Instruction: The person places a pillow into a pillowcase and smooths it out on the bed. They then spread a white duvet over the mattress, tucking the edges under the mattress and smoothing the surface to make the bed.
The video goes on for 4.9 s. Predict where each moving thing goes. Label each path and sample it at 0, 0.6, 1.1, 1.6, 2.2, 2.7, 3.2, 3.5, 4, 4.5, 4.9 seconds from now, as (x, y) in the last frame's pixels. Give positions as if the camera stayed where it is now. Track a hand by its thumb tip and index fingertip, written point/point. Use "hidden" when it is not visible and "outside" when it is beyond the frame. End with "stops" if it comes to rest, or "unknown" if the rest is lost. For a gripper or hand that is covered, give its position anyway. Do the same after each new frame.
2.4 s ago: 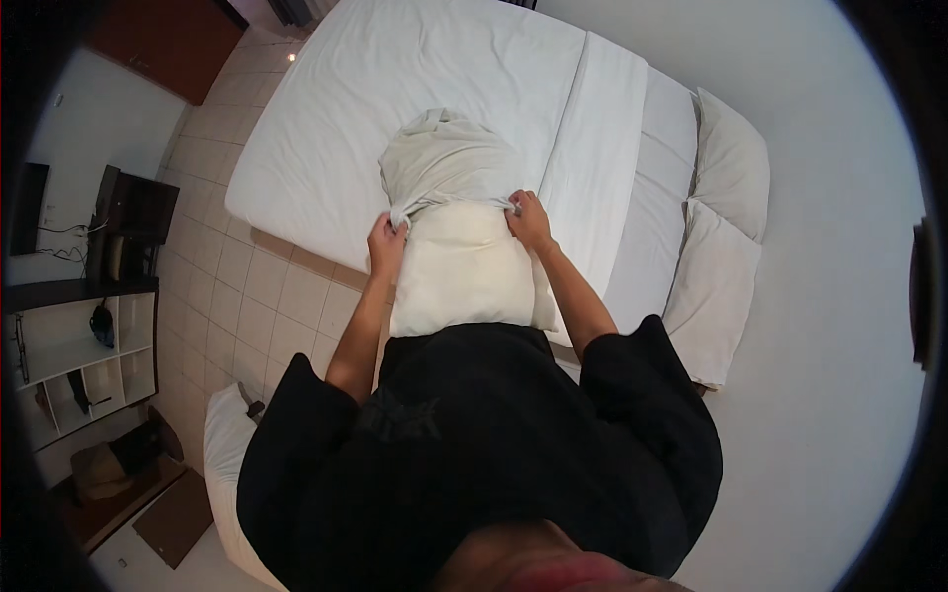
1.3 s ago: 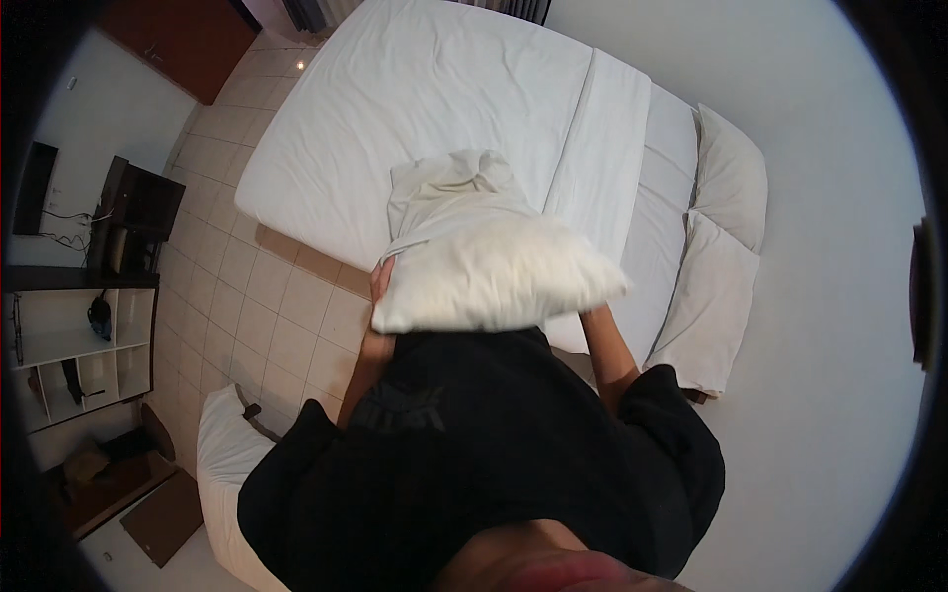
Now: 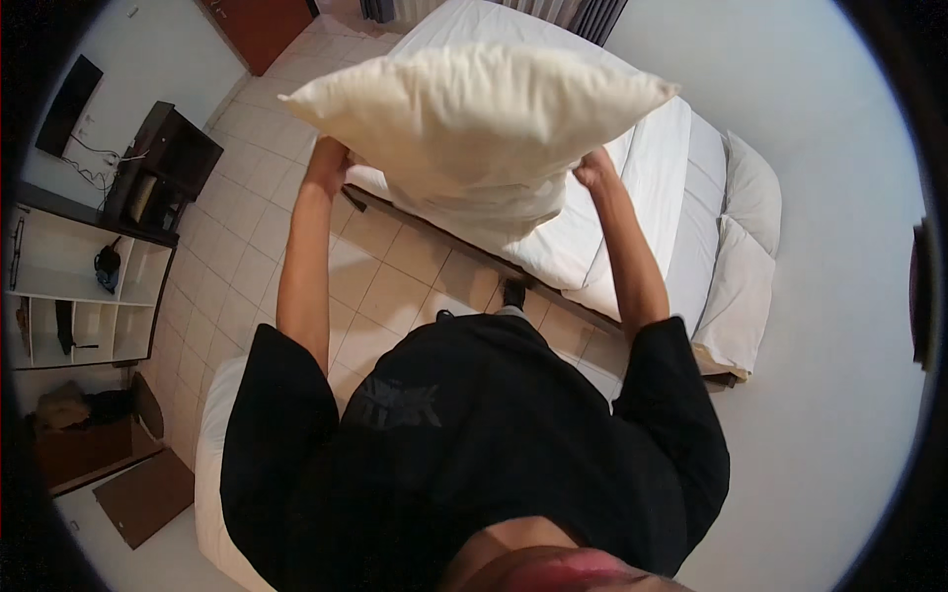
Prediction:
cream pillow: (477, 126) (470, 232) (438, 169) (430, 163) (451, 247) (446, 297) (399, 193) (388, 167) (392, 150) (386, 153) (386, 164)
off-white pillowcase: (489, 212) (463, 243) (442, 269) (448, 236) (435, 174) (420, 256) (415, 266) (408, 239) (414, 218) (415, 216) (408, 229)
left hand: (356, 122)/(364, 118) (379, 226)/(391, 211) (331, 218)/(341, 214) (326, 202)/(329, 198) (342, 226)/(348, 225) (353, 325)/(348, 322) (305, 238)/(318, 233) (298, 195)/(310, 193) (294, 181)/(294, 183) (305, 176)/(302, 175) (339, 172)/(339, 166)
right hand: (579, 123)/(568, 118) (557, 174)/(534, 178) (538, 167)/(524, 166) (528, 132)/(529, 121) (528, 161)/(530, 162) (534, 261)/(535, 262) (488, 144)/(471, 149) (481, 117)/(469, 114) (485, 99)/(497, 92) (458, 99)/(457, 95) (432, 157)/(459, 126)

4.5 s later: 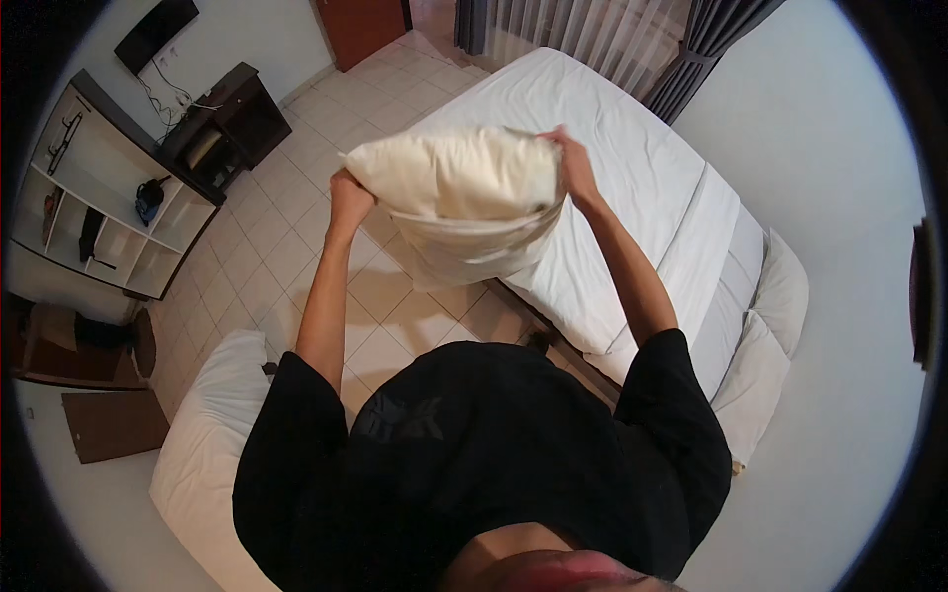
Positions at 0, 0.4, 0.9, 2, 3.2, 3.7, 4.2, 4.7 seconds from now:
cream pillow: (459, 181) (456, 190) (456, 176) (423, 186) (531, 186) (590, 231) (574, 227) (569, 234)
off-white pillowcase: (471, 247) (459, 258) (460, 239) (431, 243) (532, 204) (591, 229) (575, 225) (570, 232)
left hand: (377, 178)/(374, 177) (410, 184)/(411, 179) (352, 174)/(347, 170) (321, 195)/(323, 192) (391, 118)/(374, 96) (569, 126)/(568, 117) (574, 128)/(573, 122) (564, 163)/(571, 157)
right hand: (537, 148)/(536, 144) (499, 197)/(530, 174) (551, 137)/(535, 156) (526, 144)/(519, 158) (692, 122)/(713, 150) (687, 180)/(692, 194) (605, 190)/(615, 182) (608, 183)/(613, 178)

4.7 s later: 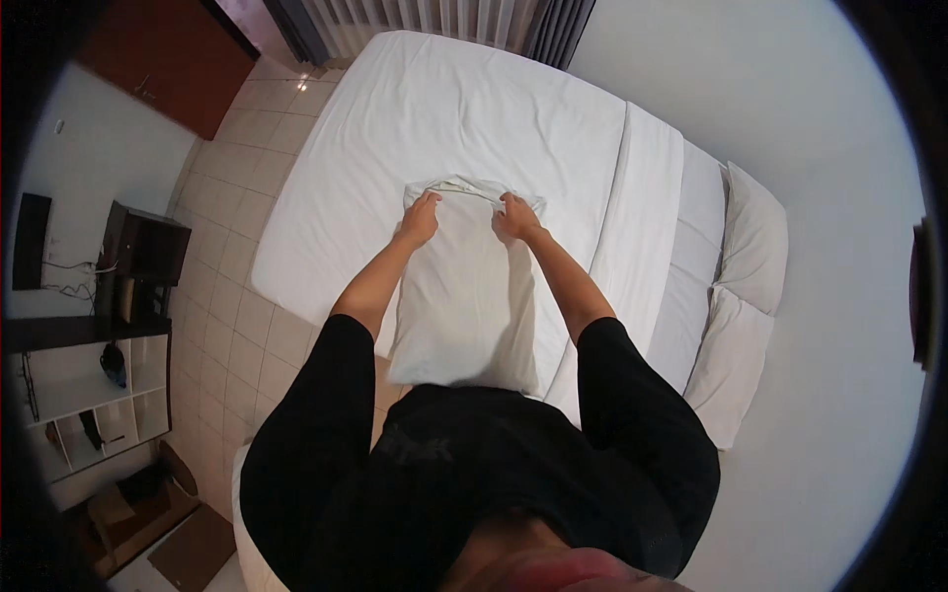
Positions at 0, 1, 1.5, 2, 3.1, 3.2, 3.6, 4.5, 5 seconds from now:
cream pillow: (465, 293) (456, 290) (530, 208) (501, 262) (512, 268) (523, 276) (550, 402) (513, 571) outside
off-white pillowcase: (465, 290) (456, 290) (530, 208) (501, 262) (512, 268) (523, 276) (550, 402) (513, 571) outside
left hand: (428, 216)/(434, 200) (423, 261)/(397, 266) (443, 242)/(443, 227) (375, 281)/(385, 290) (439, 237)/(427, 245) (440, 231)/(431, 239) (497, 256)/(509, 276) (581, 494)/(582, 470) (653, 572)/(643, 551)
right hand: (492, 214)/(498, 199) (516, 221)/(546, 233) (566, 258)/(578, 229) (519, 323)/(530, 299) (601, 276)/(598, 282) (610, 293)/(607, 295) (586, 464)/(581, 458) outside/(478, 586) (516, 579)/(509, 574)

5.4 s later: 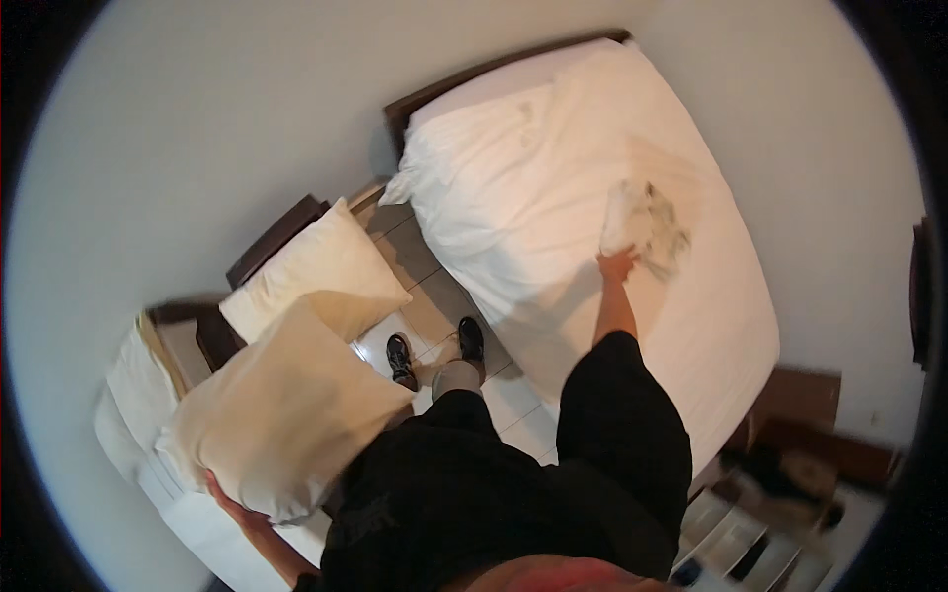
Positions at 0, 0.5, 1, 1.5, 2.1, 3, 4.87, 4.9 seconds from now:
cream pillow: (289, 414) (252, 449) (240, 430) (268, 411) (314, 313) hidden hidden hidden
off-white pillowcase: (289, 414) (252, 449) (240, 430) (260, 394) (314, 313) hidden hidden hidden
cream pillow: (318, 274) (318, 274) (318, 274) (318, 274) (276, 300) (177, 410) (558, 310) (558, 310)
off-white pillowcase: (644, 226) (444, 277) (185, 380) (221, 322) (257, 373) (227, 340) (795, 428) (787, 408)
left hand: (206, 472)/(217, 447) (226, 479)/(229, 466) (233, 411)/(239, 398) (235, 360)/(242, 362) (259, 342)/(265, 339) (147, 458)/(147, 436) (684, 310)/(693, 284) (680, 279)/(690, 256)
right hand: (595, 254)/(633, 243) (427, 283)/(423, 281) (248, 408)/(250, 365) (322, 377)/(326, 364) (372, 300)/(395, 272) (256, 313)/(274, 309) (791, 411)/(794, 430) (804, 389)/(807, 410)

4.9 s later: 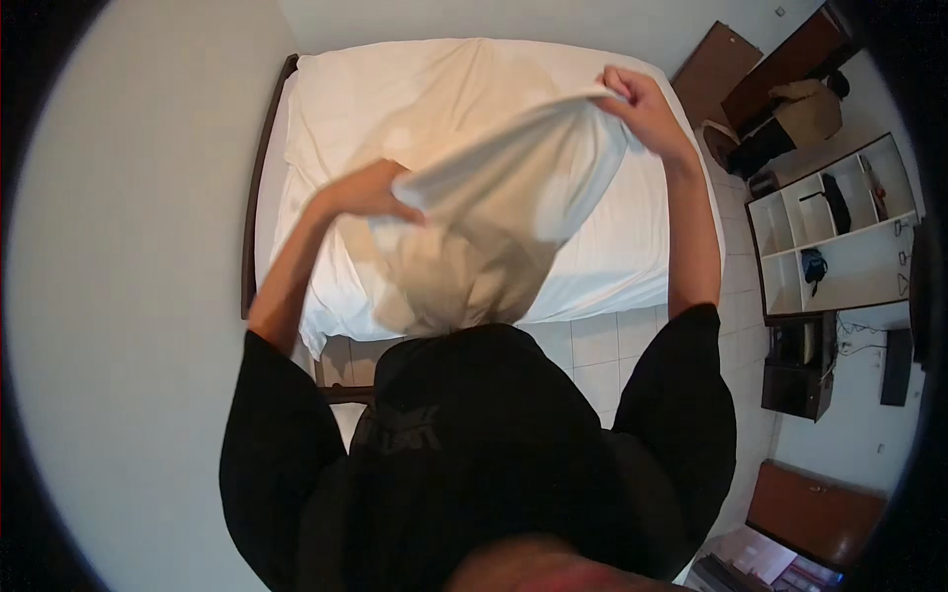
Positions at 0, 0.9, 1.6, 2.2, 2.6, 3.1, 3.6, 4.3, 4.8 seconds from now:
off-white pillowcase: (504, 192) (416, 198) (406, 214) (411, 227) (408, 202) (404, 167) (419, 159) (378, 5) (391, 165)
left hand: (417, 207)/(412, 182) (355, 272)/(350, 258) (346, 227)/(344, 227) (375, 180)/(367, 169) (354, 150)/(354, 149) (380, 104)/(379, 80) (311, 133)/(306, 122) (281, 71)/(263, 45) (360, 266)/(345, 242)
right hand: (596, 100)/(623, 103) (515, 246)/(515, 238) (457, 176)/(460, 175) (405, 163)/(406, 152) (415, 136)/(416, 128) (422, 84)/(423, 80) (557, 141)/(546, 121) (483, 28)/(490, 5) (476, 210)/(473, 190)

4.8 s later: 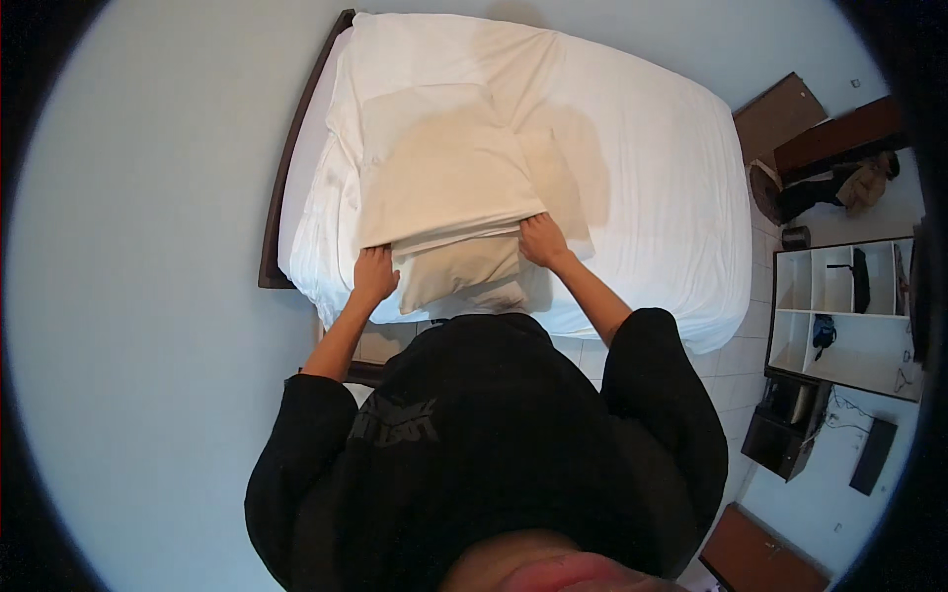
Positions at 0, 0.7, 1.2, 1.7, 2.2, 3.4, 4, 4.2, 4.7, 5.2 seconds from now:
cream pillow: (467, 266) (502, 228) (619, 246) (615, 248) (523, 270) (438, 246) (444, 234) (455, 233) (485, 220) (489, 206)
off-white pillowcase: (444, 175) (442, 156) (433, 154) (442, 150) (438, 155) (396, 149) (396, 154) (408, 150) (396, 160) (396, 189)
left hand: (396, 272)/(385, 244) (421, 207)/(419, 202) (392, 134)/(388, 140) (437, 159)/(424, 154) (440, 151)/(416, 152) (362, 188)/(362, 183) (362, 205)/(353, 213) (364, 212)/(360, 210) (367, 227)/(363, 218) (435, 243)/(424, 225)
right hand: (521, 238)/(522, 218) (580, 210)/(579, 211) (704, 285)/(710, 286) (569, 246)/(568, 199) (483, 248)/(468, 209) (439, 199)/(434, 193) (443, 144)/(441, 138) (452, 143)/(461, 135) (410, 221)/(397, 205) (403, 218)/(391, 203)

